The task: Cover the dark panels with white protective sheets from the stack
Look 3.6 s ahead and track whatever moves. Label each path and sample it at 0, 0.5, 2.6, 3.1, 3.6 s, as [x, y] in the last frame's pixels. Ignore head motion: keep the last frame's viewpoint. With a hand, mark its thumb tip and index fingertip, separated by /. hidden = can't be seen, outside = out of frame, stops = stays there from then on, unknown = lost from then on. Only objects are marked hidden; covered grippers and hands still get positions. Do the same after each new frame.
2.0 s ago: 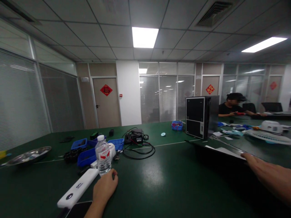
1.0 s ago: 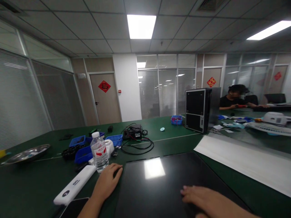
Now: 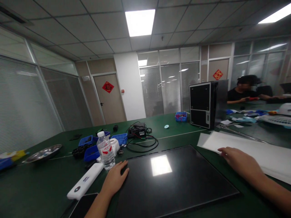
translucent white sheet: [246, 153] [205, 172] [170, 177] stops
translucent white sheet: hidden hidden [233, 148] [199, 173] [181, 178]
right hand: [222, 156]/[218, 153] [203, 171]/[199, 168] [221, 158]/[215, 153] [203, 183]/[191, 168] [204, 174]/[198, 165]

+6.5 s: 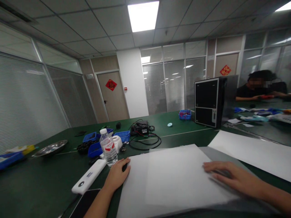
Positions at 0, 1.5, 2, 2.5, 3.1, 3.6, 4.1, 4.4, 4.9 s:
translucent white sheet: [193, 176] [173, 178] [173, 178] [173, 178] [173, 178] [173, 178] [173, 178] [173, 178] hidden
opaque white sheet: [255, 151] [255, 151] outside [237, 146] [203, 139] [210, 148] [172, 144] [171, 151] [159, 159]
right hand: [215, 175]/[208, 167] [234, 159]/[235, 155] [237, 159]/[230, 156] unknown

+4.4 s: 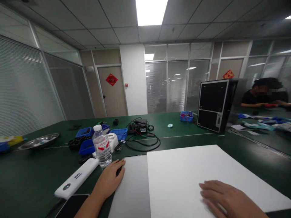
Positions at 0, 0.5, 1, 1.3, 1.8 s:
opaque white sheet: [202, 179] [172, 184] [171, 184] [172, 185] [173, 190]
right hand: [207, 204]/[197, 194] [206, 213]/[195, 198] outside/[198, 200] outside/[198, 198] outside/[195, 200]

